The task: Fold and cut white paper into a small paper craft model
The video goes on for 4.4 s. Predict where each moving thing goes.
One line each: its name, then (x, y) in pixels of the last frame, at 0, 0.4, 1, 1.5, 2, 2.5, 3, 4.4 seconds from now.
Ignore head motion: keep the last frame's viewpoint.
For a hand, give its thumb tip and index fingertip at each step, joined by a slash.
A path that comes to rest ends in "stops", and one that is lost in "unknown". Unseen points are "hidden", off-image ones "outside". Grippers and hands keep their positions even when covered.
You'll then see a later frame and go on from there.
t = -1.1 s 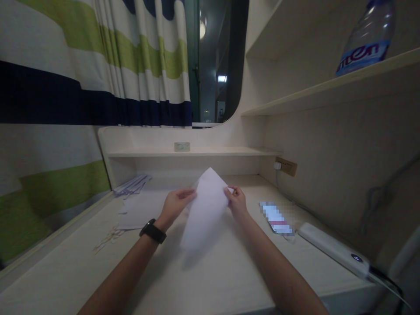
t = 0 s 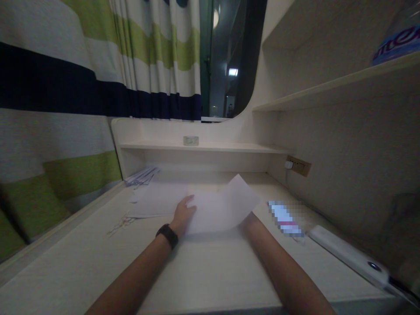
white paper sheet: (222, 210) (216, 209) (212, 207) (213, 214) (214, 214) (214, 218) (216, 227) (218, 233)
left hand: (197, 208)/(195, 196) (204, 206)/(206, 202) (205, 203)/(201, 204) (202, 200)/(197, 196) (202, 199)/(199, 196) (201, 198)/(200, 199) (197, 198)/(197, 193) (202, 201)/(201, 197)
right hand: (237, 193)/(231, 196) (222, 195)/(224, 191) (219, 194)/(223, 189) (216, 203)/(220, 197) (220, 195)/(220, 194) (220, 200)/(223, 194) (218, 204)/(220, 195) (221, 200)/(223, 198)

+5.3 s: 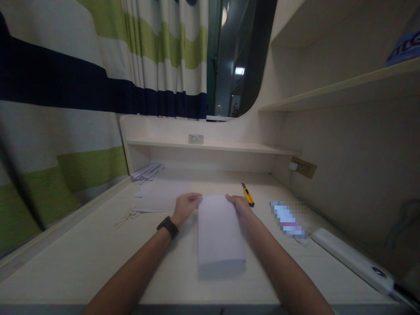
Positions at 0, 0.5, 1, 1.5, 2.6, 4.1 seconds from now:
white paper sheet: (219, 227) (216, 227) (215, 224) (212, 216) (220, 217) (223, 223)
left hand: (202, 199)/(202, 197) (201, 197)/(200, 196) (200, 196)/(198, 195) (196, 193)/(194, 192) (206, 198)/(205, 202) (204, 198)/(204, 194)
right hand: (225, 196)/(229, 200) (225, 195)/(228, 202) (223, 197)/(225, 203) (221, 202)/(225, 206) (234, 187)/(233, 193) (229, 190)/(231, 198)

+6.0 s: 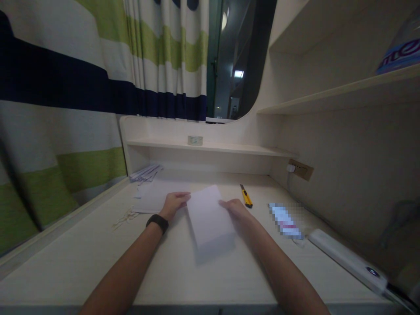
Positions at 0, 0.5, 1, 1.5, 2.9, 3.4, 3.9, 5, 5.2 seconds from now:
white paper sheet: (209, 216) (209, 214) (209, 211) (205, 211) (204, 209) (213, 235) (214, 231) (212, 249) (211, 248)
left hand: (192, 197)/(192, 195) (191, 195)/(190, 194) (189, 195)/(188, 193) (186, 194)/(184, 192) (184, 193)/(183, 191) (199, 206)/(199, 205) (198, 205)/(198, 205) (205, 207)/(201, 213) (204, 205)/(198, 211)
right hand: (219, 204)/(222, 209) (220, 203)/(222, 208) (220, 202)/(223, 208) (220, 206)/(225, 212) (221, 212)/(224, 214) (221, 204)/(226, 208) (222, 201)/(224, 206) (213, 216)/(217, 219) (214, 215)/(218, 218)

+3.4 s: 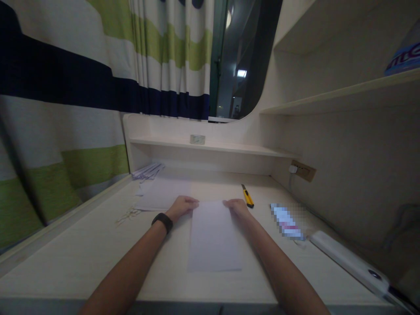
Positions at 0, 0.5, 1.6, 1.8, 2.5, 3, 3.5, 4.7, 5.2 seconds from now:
white paper sheet: (214, 234) (216, 230) (213, 248) (213, 246) (199, 225) (197, 215) (210, 223) (226, 238) (221, 228)
left hand: (201, 205)/(200, 204) (200, 204)/(199, 204) (207, 206)/(203, 212) (206, 204)/(200, 210) (191, 195)/(189, 200) (189, 191)/(188, 197) (197, 198)/(199, 202) (197, 220)/(195, 224) (196, 202)/(197, 204)
right hand: (223, 203)/(228, 207) (223, 201)/(226, 205) (215, 215)/(218, 219) (216, 214)/(220, 218) (231, 211)/(230, 214) (238, 202)/(234, 201) (226, 204)/(226, 206) (232, 211)/(233, 211) (230, 207)/(230, 208)

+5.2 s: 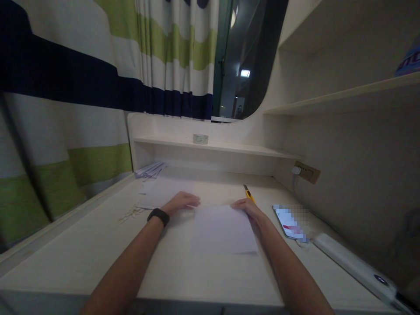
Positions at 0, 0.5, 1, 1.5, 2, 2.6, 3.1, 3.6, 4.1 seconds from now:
white paper sheet: (223, 228) (209, 248) (211, 253) (205, 250) (205, 237) (215, 246) (231, 235) (226, 234) (216, 237)
left hand: (198, 201)/(199, 203) (208, 221)/(205, 223) (209, 223)/(209, 226) (206, 222)/(204, 224) (201, 216)/(197, 219) (209, 218)/(200, 221) (204, 222)/(199, 228) (204, 214)/(202, 220) (208, 215)/(201, 220)
right hand: (232, 207)/(233, 208) (225, 221)/(224, 224) (220, 225)/(219, 229) (224, 225)/(225, 229) (237, 217)/(234, 218) (224, 211)/(224, 211) (238, 201)/(239, 202) (234, 202)/(236, 203) (240, 196)/(239, 198)

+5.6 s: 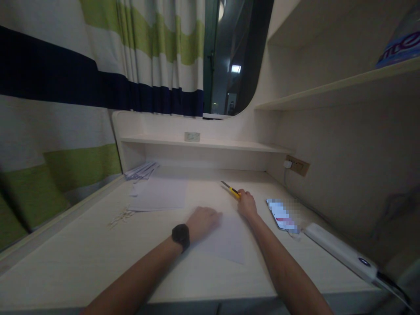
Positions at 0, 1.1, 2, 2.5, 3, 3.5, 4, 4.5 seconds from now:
white paper sheet: (219, 236) (217, 231) (210, 226) (209, 230) (204, 231) (200, 232) stops
yellow utility knife: (235, 193) (230, 198) (238, 209) (247, 233) (242, 237) (244, 239) (248, 244) (252, 248)
left hand: (221, 225)/(223, 216) (215, 220)/(217, 213) (205, 200)/(205, 204) (207, 205)/(207, 209) (207, 211)/(210, 208) (222, 235)/(224, 219) stops
right hand: (242, 201)/(239, 193) (230, 210)/(232, 206) (238, 216)/(234, 209) (246, 237)/(238, 228) (243, 241)/(236, 231) (236, 243)/(230, 235) (234, 244)/(230, 239) (234, 245)/(232, 246)

